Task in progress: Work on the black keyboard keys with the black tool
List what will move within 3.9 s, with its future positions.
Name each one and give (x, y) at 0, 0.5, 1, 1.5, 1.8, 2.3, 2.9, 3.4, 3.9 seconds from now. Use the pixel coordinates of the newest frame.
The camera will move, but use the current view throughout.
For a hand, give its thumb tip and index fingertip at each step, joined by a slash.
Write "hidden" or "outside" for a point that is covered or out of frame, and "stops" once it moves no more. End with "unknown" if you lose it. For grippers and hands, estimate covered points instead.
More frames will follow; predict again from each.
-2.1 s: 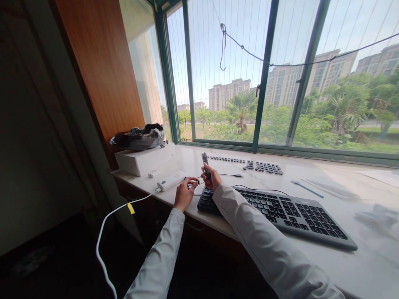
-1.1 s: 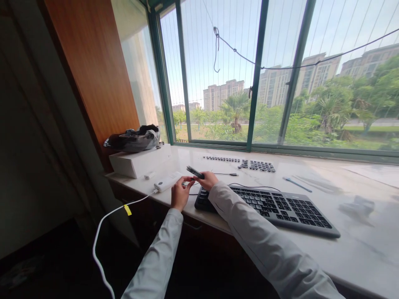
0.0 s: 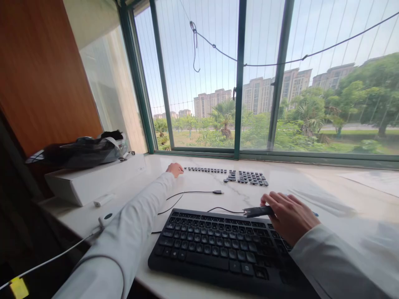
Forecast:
black keycap puller brush tool: (259, 212) (251, 221) (250, 222) (257, 210) (275, 187) (301, 192) (291, 200) (281, 201) (283, 204)
left hand: (185, 167)/(184, 165) (186, 171)/(186, 169) (187, 170)/(186, 169) (183, 168)/(182, 167) (193, 164)/(192, 163) (257, 243)/(252, 233) (253, 243)/(257, 235) stops
right hand: (270, 208)/(264, 207) (260, 215)/(258, 217) (262, 219)/(257, 218) (263, 211)/(260, 207) (262, 193)/(264, 192) (289, 186)/(281, 197) (278, 185)/(280, 208) (263, 191)/(270, 210) (266, 194)/(270, 214)

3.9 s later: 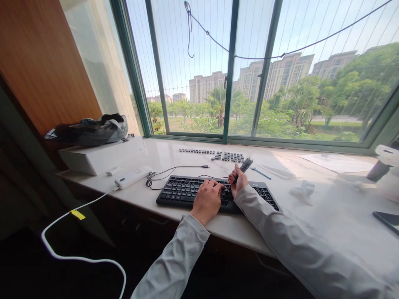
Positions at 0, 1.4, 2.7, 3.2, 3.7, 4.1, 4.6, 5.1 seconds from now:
black keycap puller brush tool: (244, 168) (243, 169) (240, 167) (236, 167) (237, 169) (237, 171) (257, 163) (253, 163)
left hand: (221, 190)/(225, 188) (221, 190)/(226, 189) (218, 192)/(225, 189) (227, 195)/(226, 189) (229, 195)/(226, 188) stops
right hand: (234, 162)/(236, 175) (237, 162)/(234, 174) (232, 162)/(234, 172) (226, 164)/(232, 176) unknown

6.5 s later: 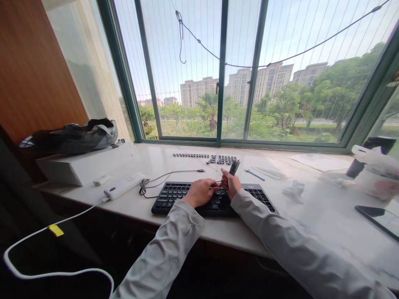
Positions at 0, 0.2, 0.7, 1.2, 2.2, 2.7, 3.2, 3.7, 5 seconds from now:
black keycap puller brush tool: (233, 169) (232, 170) (233, 171) (235, 174) (236, 166) (226, 171) stops
left hand: (218, 189)/(218, 189) (223, 196)/(220, 192) (224, 196)/(219, 191) (225, 196)/(220, 191) (217, 180)/(214, 178) (214, 176)/(216, 171) (216, 179)/(217, 172) (217, 182)/(215, 178) (216, 182)/(217, 176)
right hand: (220, 168)/(229, 178) (219, 169)/(228, 180) (220, 172)/(229, 183) (221, 175)/(230, 185) (223, 166)/(228, 177) (216, 177)/(217, 179) stops

